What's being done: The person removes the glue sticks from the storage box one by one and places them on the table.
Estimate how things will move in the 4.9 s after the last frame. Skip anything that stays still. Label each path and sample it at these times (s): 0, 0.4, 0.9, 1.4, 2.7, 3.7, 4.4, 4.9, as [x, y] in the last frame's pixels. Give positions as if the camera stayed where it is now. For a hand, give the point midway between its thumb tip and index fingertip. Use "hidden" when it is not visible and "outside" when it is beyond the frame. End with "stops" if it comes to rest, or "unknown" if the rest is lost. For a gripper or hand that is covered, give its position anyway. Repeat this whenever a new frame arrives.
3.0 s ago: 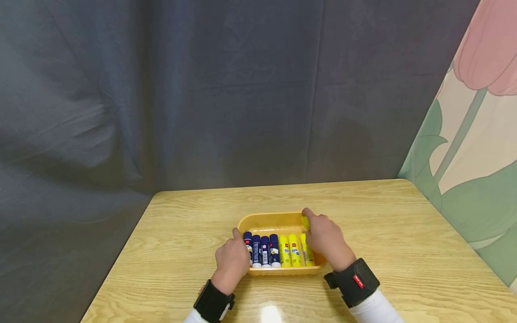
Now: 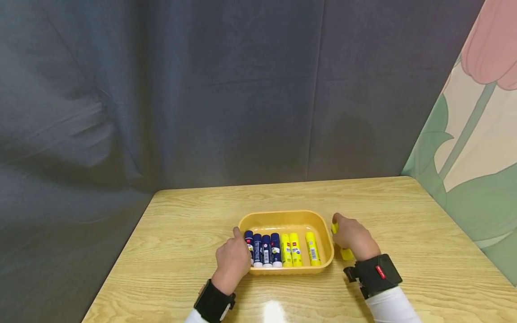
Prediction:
right hand: [341, 233] [340, 234] [341, 233] [341, 234] [341, 233] [340, 222] [322, 231] [315, 244]

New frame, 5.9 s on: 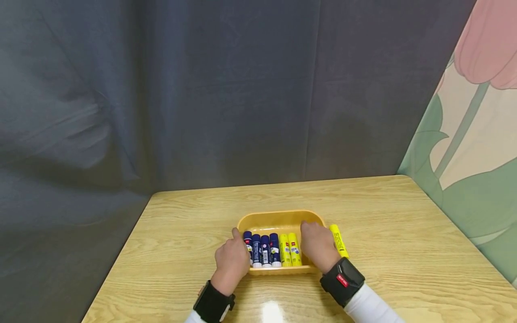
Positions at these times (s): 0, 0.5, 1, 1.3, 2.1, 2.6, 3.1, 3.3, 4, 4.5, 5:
yellow glue stick: hidden hidden hidden hidden [314, 219] [318, 220] [322, 220] [326, 220] [341, 227] [347, 234] [350, 239]
right hand: [311, 236] [308, 229] [306, 226] [307, 222] [317, 213] [321, 213] [326, 214] [329, 213] [344, 218] [349, 223] [351, 228]

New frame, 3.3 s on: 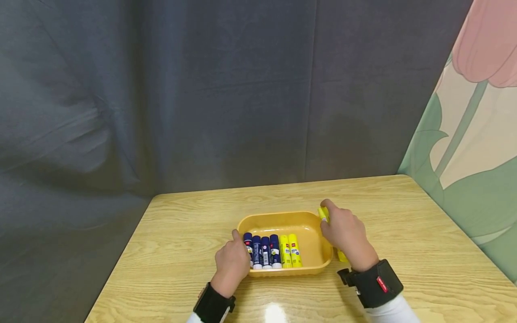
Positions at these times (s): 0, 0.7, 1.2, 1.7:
yellow glue stick: [326, 220] [341, 226] [347, 233] [350, 238]
right hand: [328, 213] [344, 218] [349, 223] [351, 228]

